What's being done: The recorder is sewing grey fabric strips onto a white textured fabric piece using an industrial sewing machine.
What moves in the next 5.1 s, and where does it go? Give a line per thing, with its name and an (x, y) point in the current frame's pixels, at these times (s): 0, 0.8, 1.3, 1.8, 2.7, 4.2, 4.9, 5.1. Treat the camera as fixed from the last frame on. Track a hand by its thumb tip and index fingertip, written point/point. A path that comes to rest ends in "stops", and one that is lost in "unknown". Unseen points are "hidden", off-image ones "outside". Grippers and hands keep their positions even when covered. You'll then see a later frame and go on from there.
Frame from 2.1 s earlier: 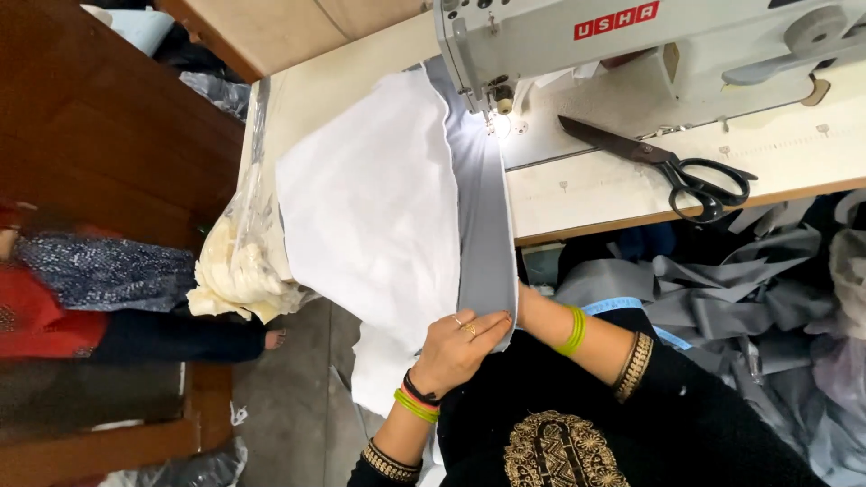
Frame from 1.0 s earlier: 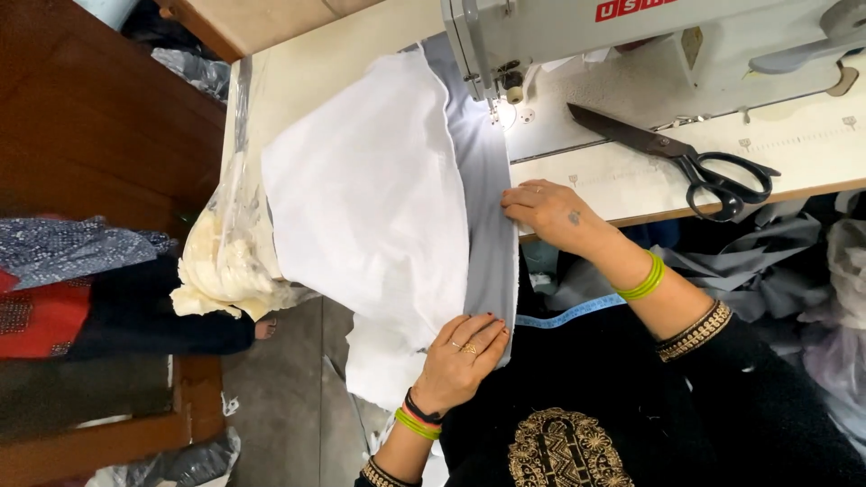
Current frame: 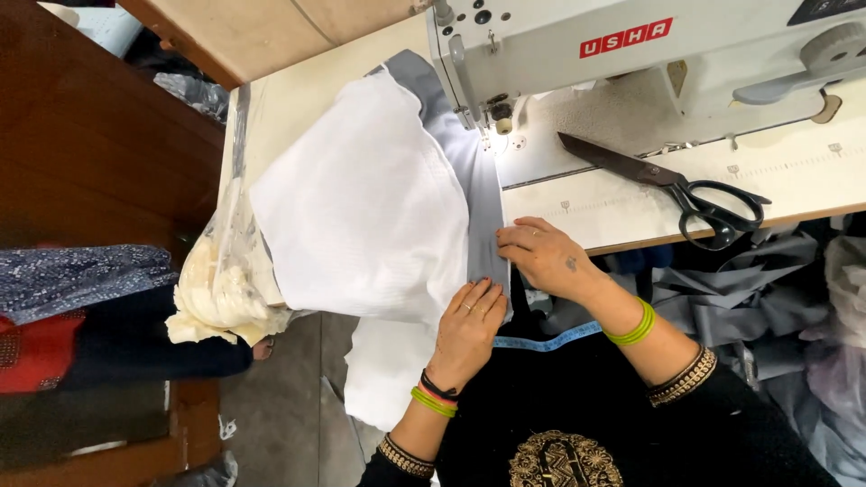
white textured fabric piece with grey fabric border: (376, 203) (368, 196) (359, 192) (356, 181) (353, 181) (363, 186) (386, 246) (386, 242)
left hand: (493, 315)/(502, 296) (480, 248)/(488, 232) (479, 245)/(486, 231) (486, 205)/(489, 196) (486, 182)/(488, 180) (416, 154)/(415, 139) (339, 267)/(327, 263) (323, 264)/(322, 263)
right hand: (513, 258)/(502, 252) (519, 236)/(506, 214) (490, 327)/(476, 317) (549, 225)/(539, 209) (549, 225)/(541, 210) (545, 259)/(535, 247) (541, 286)/(539, 281) (550, 292)/(544, 281)

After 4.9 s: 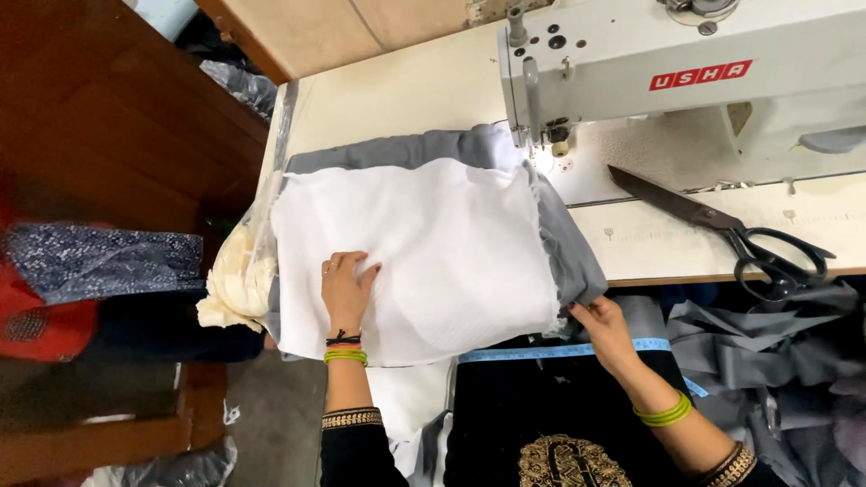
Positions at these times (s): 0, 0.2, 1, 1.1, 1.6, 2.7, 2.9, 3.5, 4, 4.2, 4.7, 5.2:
white textured fabric piece with grey fabric border: (422, 250) (425, 247) (407, 249) (408, 253) (393, 252) (402, 253) (403, 253) (396, 261) (400, 258) (399, 257) (394, 255) (401, 241)
left hand: (375, 266)/(364, 260) (361, 262)/(360, 261) (311, 212)/(311, 210) (346, 189)/(342, 175) (492, 179)/(488, 175) (543, 220)/(540, 181) (534, 222)/(538, 203) (493, 211)/(520, 191) (513, 220)/(531, 197) (535, 236)/(540, 211) (533, 252)/(538, 219) (531, 211)/(536, 181)
right hand: (573, 309)/(571, 303) (585, 317)/(579, 305) (526, 312)/(517, 289) (523, 306)/(514, 283) (535, 310)/(534, 301) (539, 320)/(540, 312) (544, 320)/(538, 309) (522, 267)/(522, 250) (547, 260)/(543, 249) (550, 266)/(548, 258) (573, 274)/(571, 264) (571, 281)/(570, 268)

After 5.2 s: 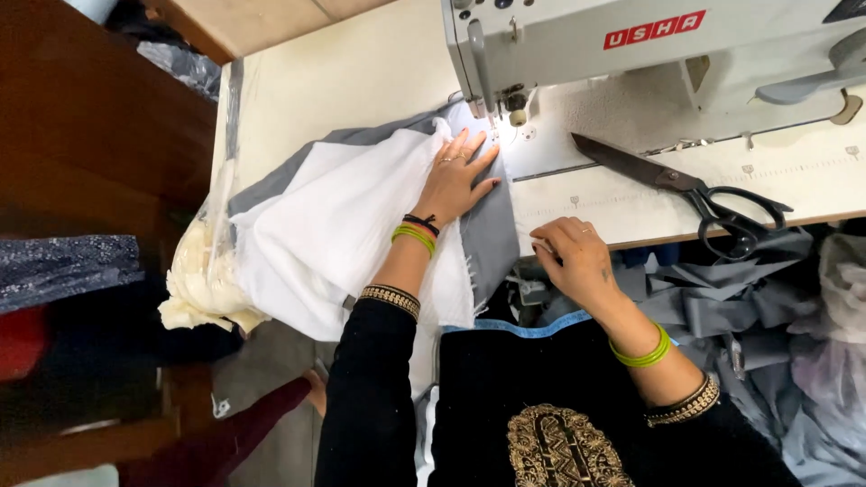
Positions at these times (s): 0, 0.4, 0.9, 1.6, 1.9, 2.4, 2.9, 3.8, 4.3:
white textured fabric piece with grey fabric border: (363, 223) (377, 231) (371, 219) (374, 220) (375, 234) (379, 239) stops
left hand: (495, 182)/(497, 150) (452, 272)/(462, 247) (372, 221)/(362, 202) (431, 315)/(422, 310) (445, 322)/(432, 311) (455, 314)/(456, 308) (474, 305)/(465, 313) (504, 331)/(503, 321) (495, 325)/(505, 323)
right hand: (538, 250)/(536, 237) (533, 301)/(527, 288) (508, 312)/(495, 277) (487, 311)/(472, 298) (514, 322)/(510, 308) (516, 330)/(527, 281) (525, 326)/(525, 311) (523, 301)/(519, 281) (525, 297)/(522, 296)

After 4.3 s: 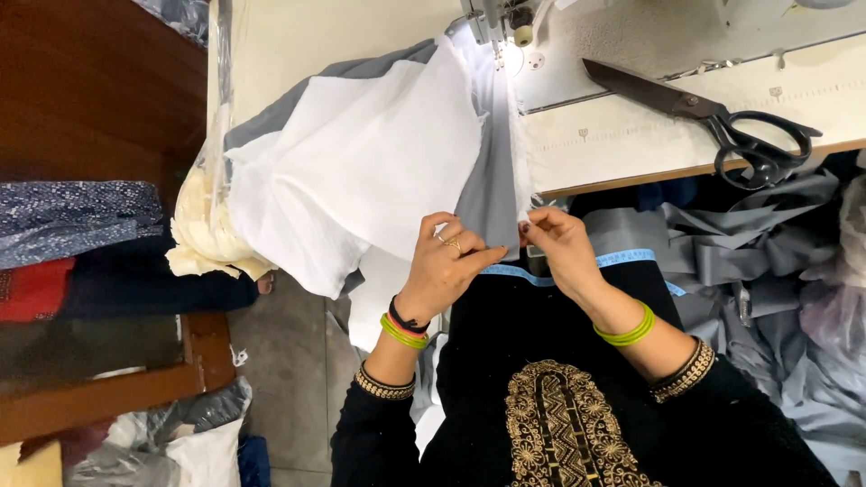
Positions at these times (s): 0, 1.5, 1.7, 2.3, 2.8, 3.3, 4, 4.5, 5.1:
white textured fabric piece with grey fabric border: (375, 170) (374, 173) (370, 166) (365, 179) (358, 169) (355, 165) (355, 169) (350, 166) (352, 150)
left hand: (490, 255)/(501, 253) (498, 249)/(513, 236) (488, 257)/(504, 247) (484, 254)/(495, 247) (472, 259)/(484, 250) (473, 257)/(483, 243) (486, 255)/(495, 243) (490, 215)/(497, 204) (491, 160)/(500, 149)
right hand: (525, 229)/(522, 228) (480, 230)/(467, 214) (466, 292)/(459, 282) (464, 247)/(452, 228) (507, 220)/(497, 211) (508, 157)/(496, 152) (515, 184)/(506, 178) (517, 184)/(501, 175) (528, 164)/(502, 134)

